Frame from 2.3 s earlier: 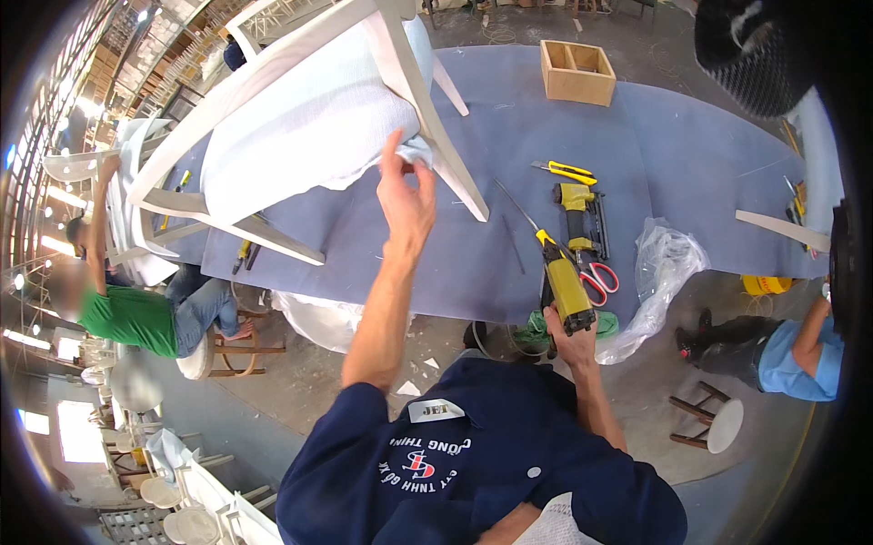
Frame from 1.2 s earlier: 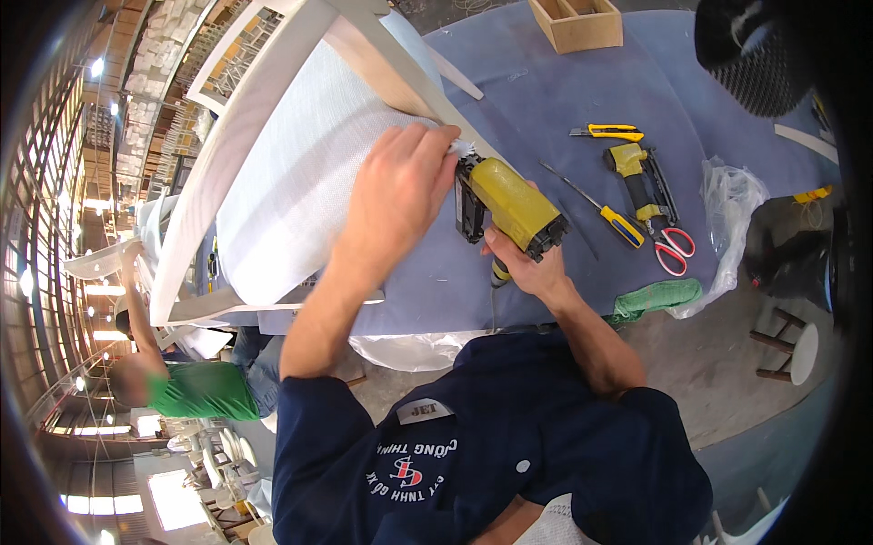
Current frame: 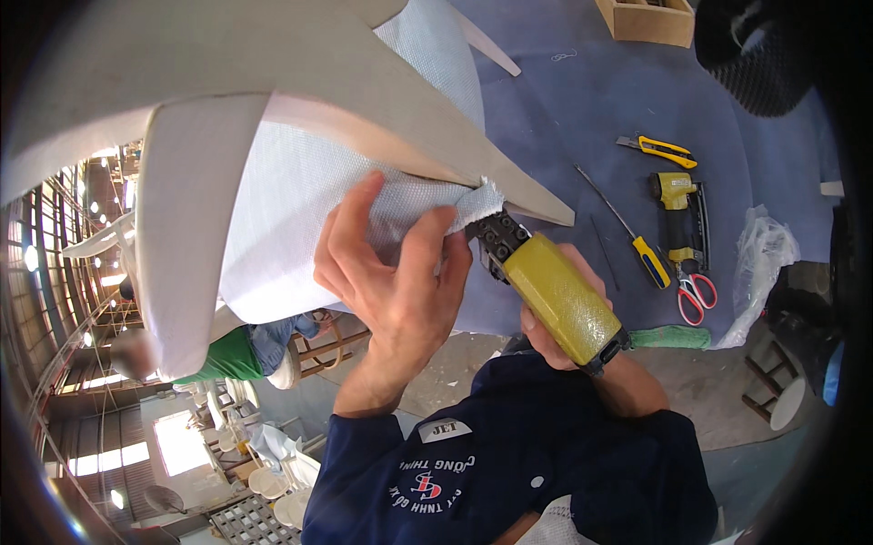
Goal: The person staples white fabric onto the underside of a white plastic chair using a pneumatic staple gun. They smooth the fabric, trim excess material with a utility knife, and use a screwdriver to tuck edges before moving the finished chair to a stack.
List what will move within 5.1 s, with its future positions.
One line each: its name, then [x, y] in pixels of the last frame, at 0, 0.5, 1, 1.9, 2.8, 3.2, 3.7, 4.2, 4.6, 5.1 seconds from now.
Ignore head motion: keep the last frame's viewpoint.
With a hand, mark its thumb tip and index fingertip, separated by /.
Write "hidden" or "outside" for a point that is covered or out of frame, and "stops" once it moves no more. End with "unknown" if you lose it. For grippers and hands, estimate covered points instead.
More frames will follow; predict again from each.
yellow and black pneumatic staple gun: [554, 296] [563, 296] [565, 290] [555, 271] [591, 292] [568, 291] [545, 284] [558, 290] [544, 279] [551, 284]
left hand: [445, 239]/[439, 205] [442, 232]/[363, 153] [452, 236]/[459, 230] [446, 223]/[449, 210] [468, 233]/[485, 215] [456, 227]/[464, 211] [449, 230]/[457, 215] [462, 251]/[479, 242] [451, 233]/[458, 225] [466, 241]/[480, 232]
right hand: [516, 303]/[526, 264] [525, 303]/[529, 253] [533, 323]/[531, 271] [527, 316]/[525, 263] [557, 325]/[561, 284] [542, 327]/[541, 284] [521, 308]/[519, 253] [528, 323]/[528, 278] [520, 311]/[521, 256] [523, 315]/[517, 281]

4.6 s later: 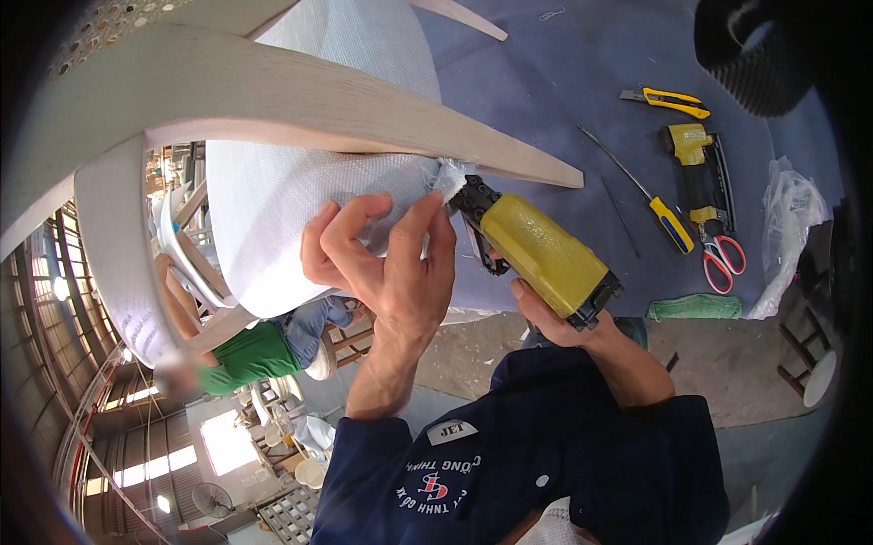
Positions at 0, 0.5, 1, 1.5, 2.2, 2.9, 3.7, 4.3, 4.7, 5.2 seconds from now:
yellow and black pneumatic staple gun: [539, 253] [550, 259] [543, 256] [535, 258] [522, 255] [534, 249] [661, 214] [620, 273] [576, 245] [552, 264]
left hand: [431, 215]/[431, 206] [448, 221]/[454, 210] [433, 218]/[437, 204] [411, 209]/[411, 196] [405, 206]/[397, 195] [415, 200]/[410, 187] [496, 220]/[491, 211] [265, 276]/[240, 258] [370, 196]/[284, 165] [363, 197]/[272, 172]
right hand: [517, 289]/[510, 230] [520, 293]/[510, 258] [516, 289]/[505, 254] [505, 299]/[495, 256] [503, 290]/[490, 229] [505, 289]/[503, 256] [646, 243]/[664, 187] [612, 299]/[588, 269] [547, 262]/[534, 238] [448, 199]/[458, 184]

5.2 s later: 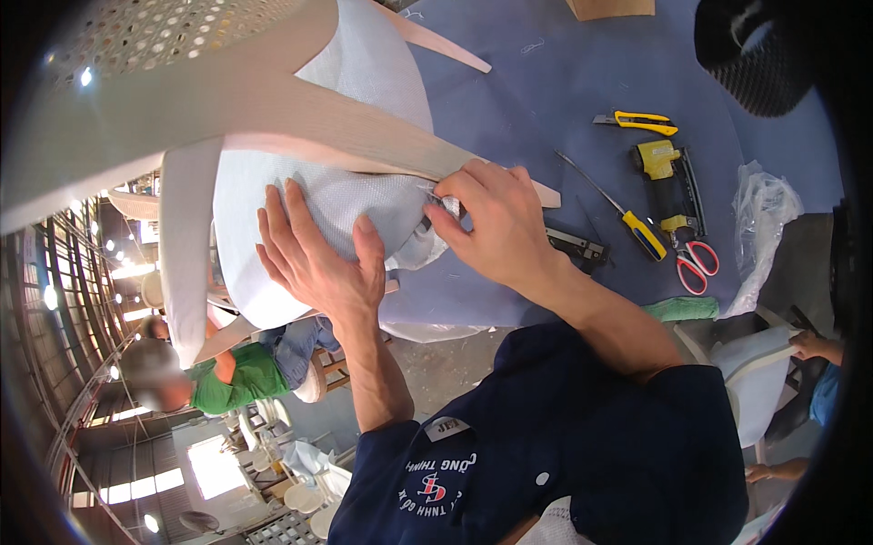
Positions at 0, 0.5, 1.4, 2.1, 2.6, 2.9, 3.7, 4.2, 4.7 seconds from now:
left hand: [366, 212]/[288, 186] [400, 208]/[303, 163] [397, 202]/[317, 162] [353, 206]/[298, 173] [369, 202]/[313, 167] [377, 211]/[322, 170] [371, 218]/[328, 176] [377, 216]/[332, 173] [379, 216]/[331, 173]
right hand: [439, 215]/[448, 202] [440, 232]/[443, 224] [471, 257]/[469, 250] [438, 199]/[452, 190] [435, 189]/[446, 191] [448, 186]/[458, 180] [453, 188]/[452, 191] [455, 188]/[456, 192] [449, 206]/[463, 194]

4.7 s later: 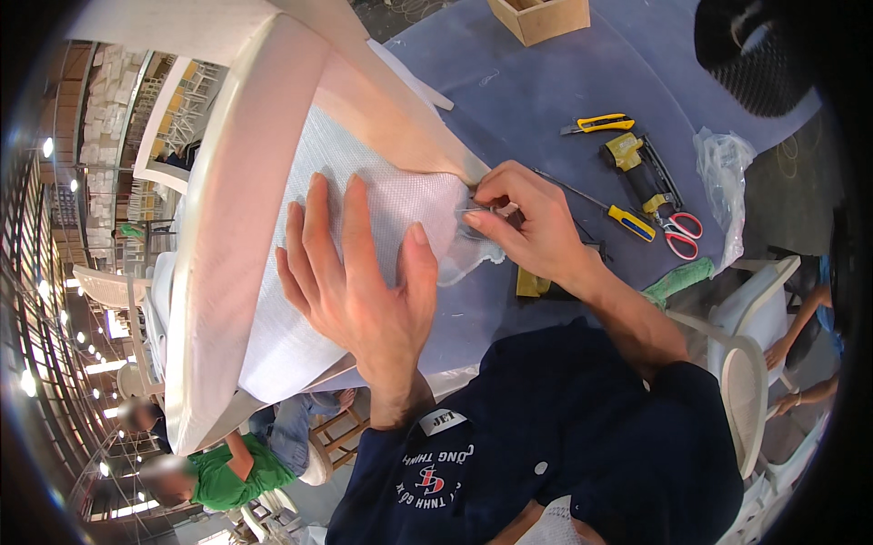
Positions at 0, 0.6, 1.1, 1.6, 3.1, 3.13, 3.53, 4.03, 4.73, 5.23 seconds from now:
left hand: [416, 228]/[359, 183] [410, 231]/[359, 187] [421, 232]/[366, 186] [420, 208]/[340, 160] [273, 319]/[240, 291] [272, 316]/[237, 289] [367, 238]/[281, 234] [393, 213]/[292, 213] [339, 274]/[265, 284] [366, 218]/[280, 206]
right hand: [472, 217]/[485, 202] [473, 200]/[483, 192] [555, 155]/[562, 142] [478, 171]/[470, 135] [445, 140]/[425, 126] [445, 145]/[425, 133] [570, 195]/[566, 175] [559, 217]/[549, 199] [571, 205]/[559, 186] [561, 173]/[548, 159]

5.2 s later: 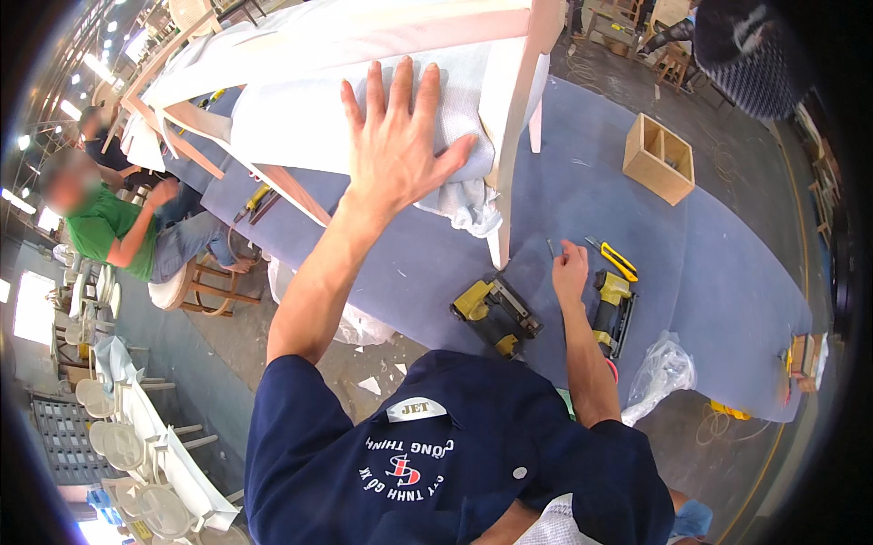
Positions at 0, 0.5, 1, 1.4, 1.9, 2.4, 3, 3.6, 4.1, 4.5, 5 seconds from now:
yellow utility knife: [617, 260] [617, 260] [613, 260] [634, 245] [547, 260] [531, 282] [520, 295] [589, 333] [656, 200] [615, 136] [558, 111]
left hand: [463, 136]/[431, 70] [411, 135]/[398, 80] [413, 127]/[397, 75] [456, 207]/[453, 147] [555, 257]/[574, 249] [531, 285]/[575, 242] [517, 300]/[556, 241] [556, 327]/[615, 281] [454, 182]/[461, 104] [470, 160]/[476, 76] [474, 162]/[486, 79]
right hand: [562, 261]/[564, 244] [568, 288]/[574, 276] [619, 269]/[625, 258] [630, 262]/[629, 245] [534, 297]/[528, 276] [534, 308]/[535, 267] [534, 320]/[549, 255] [622, 401]/[642, 334] [670, 281]/[624, 250] [624, 204]/[574, 178] [582, 164]/[544, 150]

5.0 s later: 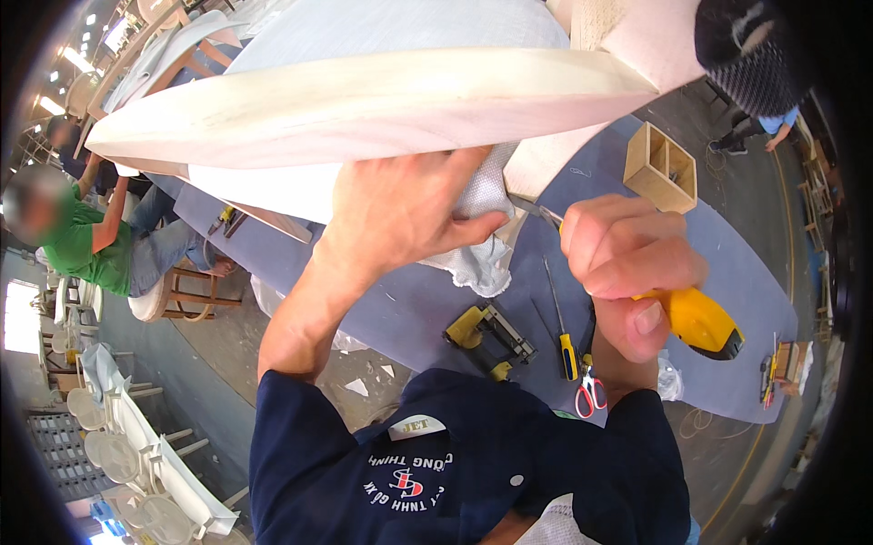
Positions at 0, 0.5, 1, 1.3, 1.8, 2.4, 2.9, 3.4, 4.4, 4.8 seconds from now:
yellow utility knife: [641, 279] [632, 261] [628, 257] [619, 270] [606, 274] [598, 276] [648, 354] [551, 260] [581, 274] [581, 274]
left hand: [478, 214]/[501, 113] [485, 210]/[498, 118] [488, 196]/[498, 114] [475, 197]/[479, 122] [470, 200]/[469, 127] [474, 202]/[487, 117] [484, 197]/[472, 118] [408, 152]/[403, 74] [459, 182]/[472, 90] [433, 170]/[439, 80]
right hand: [640, 326]/[594, 285] [658, 314]/[604, 263] [651, 291]/[606, 247] [632, 294]/[589, 254] [608, 293]/[578, 261] [587, 294]/[567, 264] [674, 401]/[655, 373] [544, 269]/[532, 245] [503, 187]/[545, 148] [502, 185]/[552, 141]

